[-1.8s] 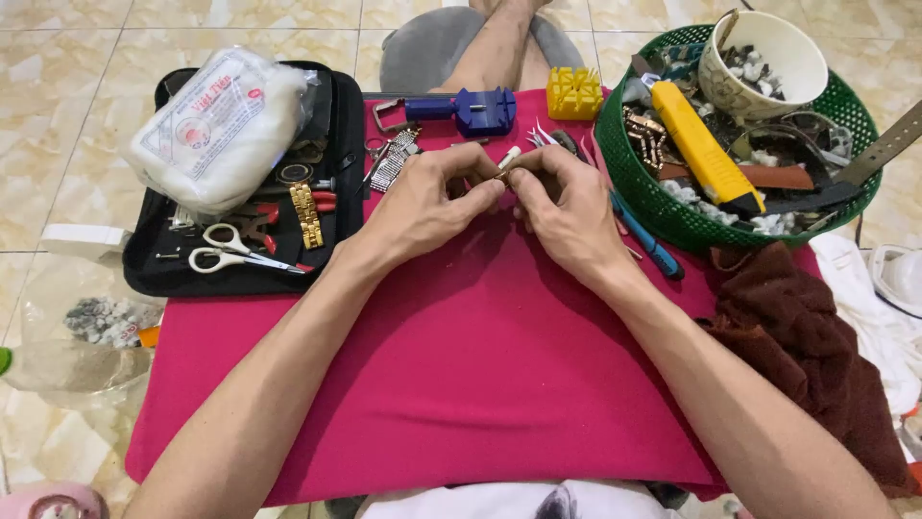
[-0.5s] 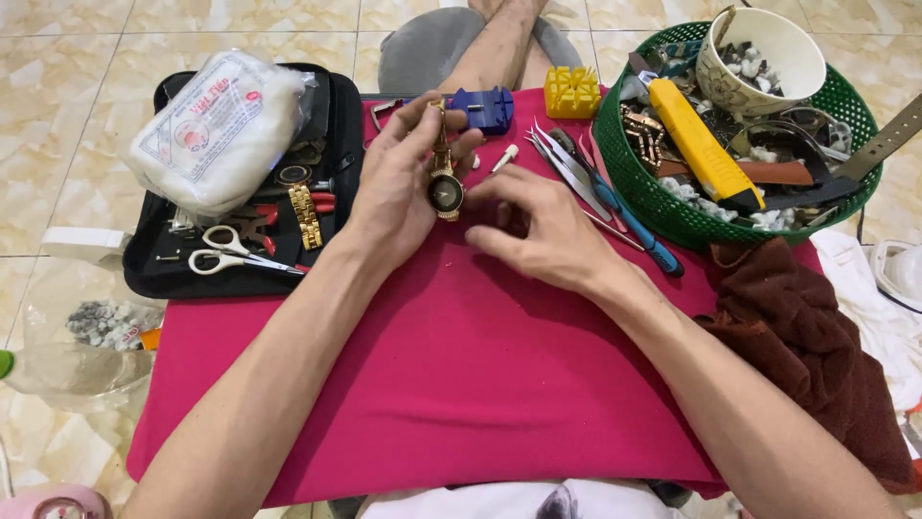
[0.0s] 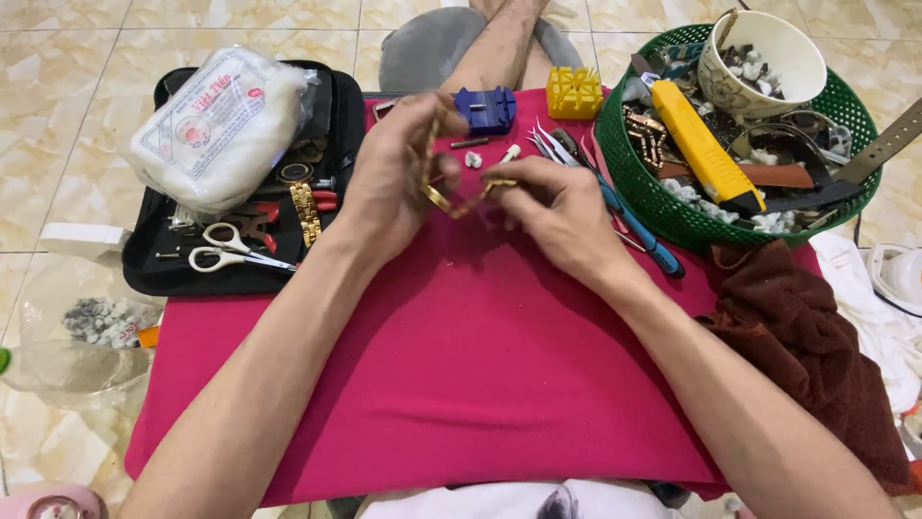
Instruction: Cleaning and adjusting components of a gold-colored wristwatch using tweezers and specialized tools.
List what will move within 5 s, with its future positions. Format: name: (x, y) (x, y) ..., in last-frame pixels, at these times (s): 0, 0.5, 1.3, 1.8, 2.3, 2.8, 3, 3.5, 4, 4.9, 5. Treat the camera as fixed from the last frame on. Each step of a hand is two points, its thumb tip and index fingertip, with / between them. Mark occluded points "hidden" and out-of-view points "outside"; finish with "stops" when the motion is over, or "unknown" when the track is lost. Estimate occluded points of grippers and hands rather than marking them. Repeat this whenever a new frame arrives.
gold wristwatch: (436, 196) (472, 202) (480, 204) (488, 208) (487, 214) (491, 213) (489, 213) (489, 185) (510, 172) stops
left hand: (438, 101)/(450, 110) (479, 148)/(490, 137) (489, 161)/(503, 152) (495, 180)/(502, 169) (499, 195)/(498, 182) (505, 167)/(508, 177) (503, 180)/(505, 175) (485, 149)/(487, 125) (512, 172)/(517, 194) (521, 157)/(533, 178) (516, 156)/(537, 173)
right hand: (498, 192)/(481, 177) (506, 178)/(498, 154) (511, 174)/(503, 157) (507, 178)/(500, 160) (500, 188)/(505, 174) (495, 189)/(503, 174) (503, 183)/(504, 169) (509, 170)/(498, 145) (523, 153)/(512, 132) (528, 146)/(515, 128) (534, 145)/(518, 128)

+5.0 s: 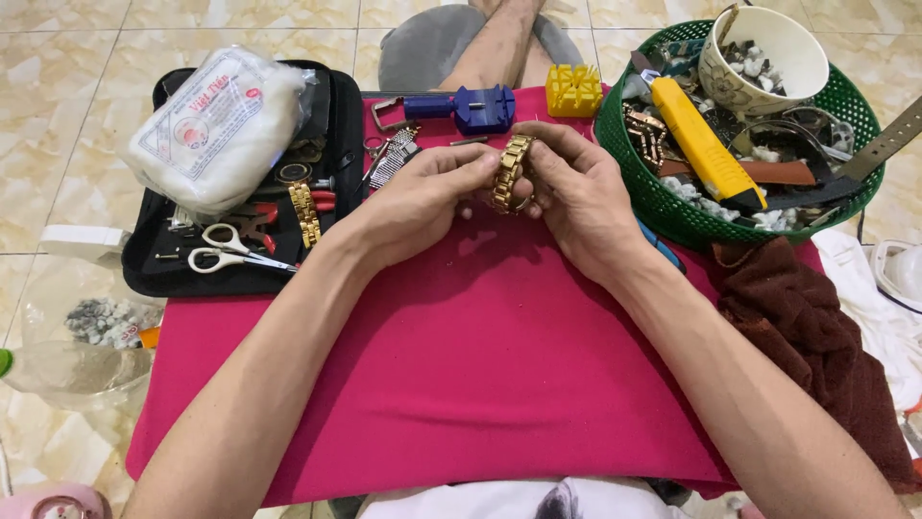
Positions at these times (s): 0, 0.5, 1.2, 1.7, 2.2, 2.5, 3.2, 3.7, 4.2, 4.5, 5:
gold wristwatch: (511, 173) (498, 185) (513, 154) (492, 151) (498, 136) (486, 137) (498, 167) (501, 177) stops
left hand: (514, 156)/(535, 172) (519, 162)/(523, 163) (512, 185)/(519, 179) (475, 154)/(493, 170) (484, 131)/(497, 143) (460, 108)/(486, 130) (515, 169)/(516, 151) (509, 166)/(517, 152) (506, 167)/(499, 137) (512, 173)/(504, 142) (510, 172)/(503, 144)
right hand: (532, 144)/(517, 127) (515, 158)/(501, 138) (524, 153)/(514, 160) (493, 184)/(487, 178) (488, 194)/(485, 174) (502, 193)/(501, 156) (521, 155)/(510, 135) (514, 170)/(509, 141) (519, 165)/(519, 144) stops

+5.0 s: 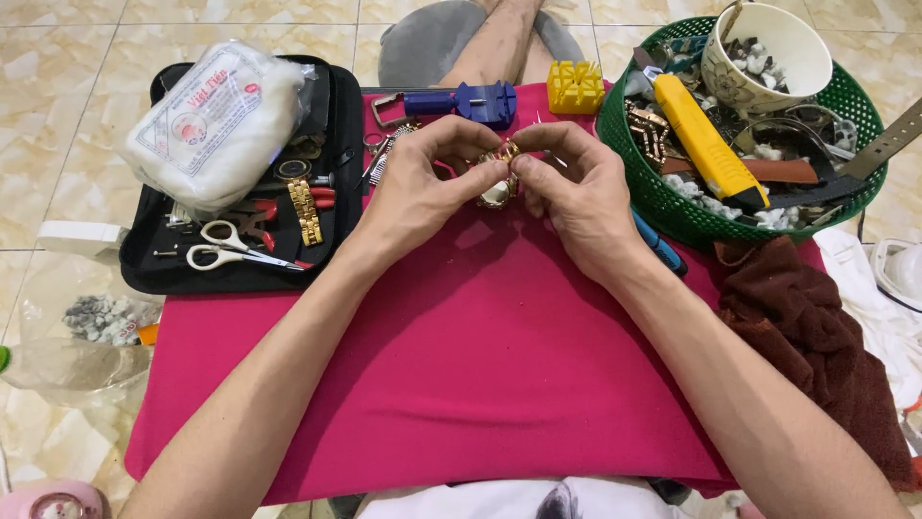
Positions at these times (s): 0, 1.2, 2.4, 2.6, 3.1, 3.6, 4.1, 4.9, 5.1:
gold wristwatch: (498, 180) (473, 222) (470, 234) stops
metal tweezers: hidden hidden (548, 147) (546, 152) (541, 151) (496, 169) stops
small cotton wad: hidden (473, 156) hidden hidden hidden (457, 143) (461, 147) stops
left hand: (510, 168)/(504, 140) (449, 186)/(450, 199) (474, 184)/(483, 168) (466, 172)/(484, 162) (461, 157)/(468, 152) (461, 150)/(460, 129) (462, 159)/(469, 136) (466, 163)/(472, 146) (472, 160)/(474, 140)
right hand: (518, 168)/(520, 144) (538, 199)/(527, 185) (555, 171)/(556, 162) (561, 175)/(567, 167) (560, 166)/(553, 151) (513, 180)/(506, 166) stops

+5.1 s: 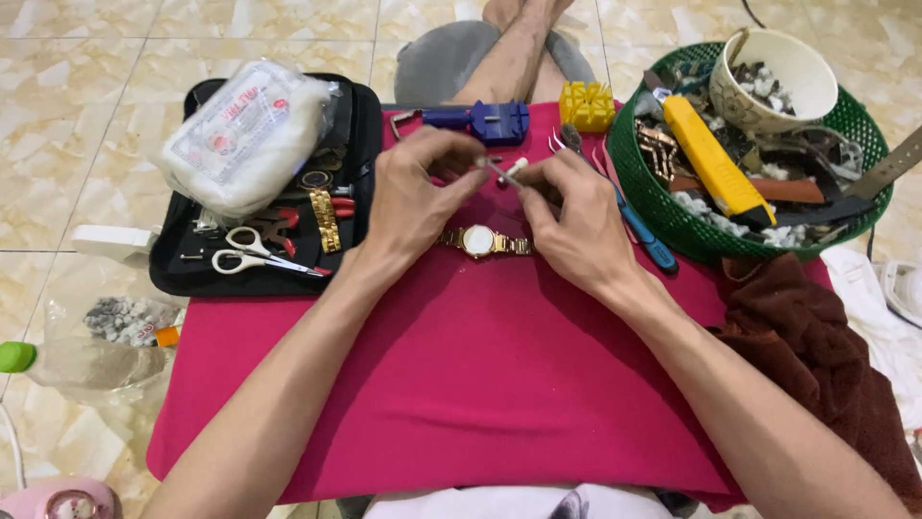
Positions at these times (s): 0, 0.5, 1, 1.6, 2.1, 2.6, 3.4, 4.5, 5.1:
metal tweezers: (507, 177) (429, 192) (247, 221) (195, 238) (192, 231) (183, 230) (178, 222) (170, 223) (218, 221)
small cotton wad: (481, 161) (406, 181) (201, 217) (154, 235) (156, 226) (142, 222) (134, 212) (124, 211) (177, 215)
clear spray bottle with white trigger head: (109, 310) (109, 310) (109, 310) (117, 311) (93, 301) (84, 292) (85, 289) (75, 291) (81, 297)
left hand: (486, 172)/(487, 153) (297, 181)/(295, 186) (109, 281)/(38, 275) (191, 247)/(84, 219) (157, 231)/(37, 214) (141, 232)/(32, 190) (177, 220)/(56, 182) (179, 213)/(77, 178) (167, 210)/(64, 210)
right hand: (525, 187)/(515, 176) (445, 200)/(433, 191) (277, 233)/(265, 226) (231, 249)/(220, 243) (225, 238)/(231, 238) (218, 240)/(203, 229) (215, 236)/(192, 225) (212, 237)/(191, 225) (262, 235)/(245, 222)

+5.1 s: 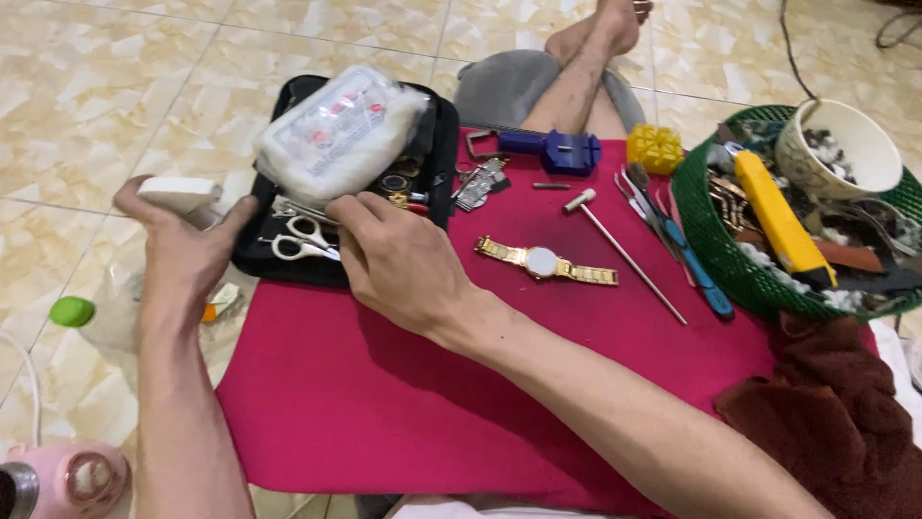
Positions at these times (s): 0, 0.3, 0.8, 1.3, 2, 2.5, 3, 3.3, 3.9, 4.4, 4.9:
metal tweezers: (311, 215) (394, 220) (399, 232) (559, 238) (610, 253) (601, 258) (578, 266) (576, 267) (577, 268) (591, 256) (593, 259)
small cotton wad: (281, 205) (367, 207) (372, 220) (533, 222) (588, 240) (579, 243) (557, 252) (555, 255) (558, 255) (573, 241) (573, 246)
clear spray bottle with white trigger head: (166, 267) (147, 268) (158, 276) (183, 287) stops
left hand: (250, 196)/(159, 183) (199, 194)/(104, 186) (222, 210)/(132, 210) (217, 224)/(120, 164) (548, 276)/(542, 244) (557, 284)/(534, 254) (564, 288)/(531, 254) (564, 286)/(528, 257) (560, 290)/(530, 258) (560, 284)/(549, 233) (563, 282)/(562, 253)
right hand: (347, 233)/(334, 219) (423, 238)/(407, 221) (429, 252)/(416, 235) (582, 257)/(575, 245) (631, 274)/(623, 261) (621, 275)/(612, 266) (601, 288)/(585, 272) (605, 288)/(586, 277) (602, 290)/(584, 278) (617, 276)/(601, 262) (615, 278)/(603, 263)

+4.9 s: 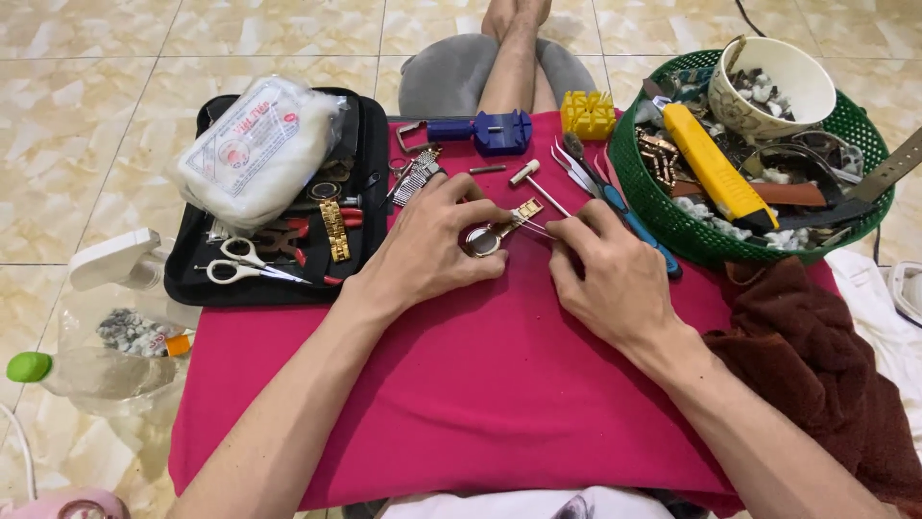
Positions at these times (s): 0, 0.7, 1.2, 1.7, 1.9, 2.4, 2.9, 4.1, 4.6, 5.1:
gold wristwatch: (486, 239) (484, 241) (485, 240) (486, 240) (487, 239) (485, 241) (476, 236) (477, 235) (475, 234) (467, 232)
metal tweezers: (537, 229) (549, 227) (540, 231) (535, 232) (553, 219) (537, 226) (514, 220) (520, 219) (534, 209) (534, 209)
small cotton wad: (516, 219) (522, 214) (516, 217) (513, 219) (532, 204) (515, 216) (490, 212) (498, 211) (516, 200) (512, 198)
left hand: (509, 257)/(505, 227) (509, 258)/(505, 227) (508, 258)/(502, 229) (506, 254)/(484, 231) (505, 252)/(484, 230) (508, 255)/(483, 231) (506, 248)/(480, 216) (505, 248)/(486, 214) (504, 246)/(480, 226) (488, 242)/(473, 222)
right hand: (561, 244)/(548, 232) (567, 240)/(560, 230) (563, 246)/(553, 237) (562, 247)/(549, 239) (574, 238)/(567, 229) (559, 244)/(549, 234) (536, 235)/(531, 227) (542, 236)/(532, 227) (550, 228)/(542, 221) (554, 230)/(547, 220)

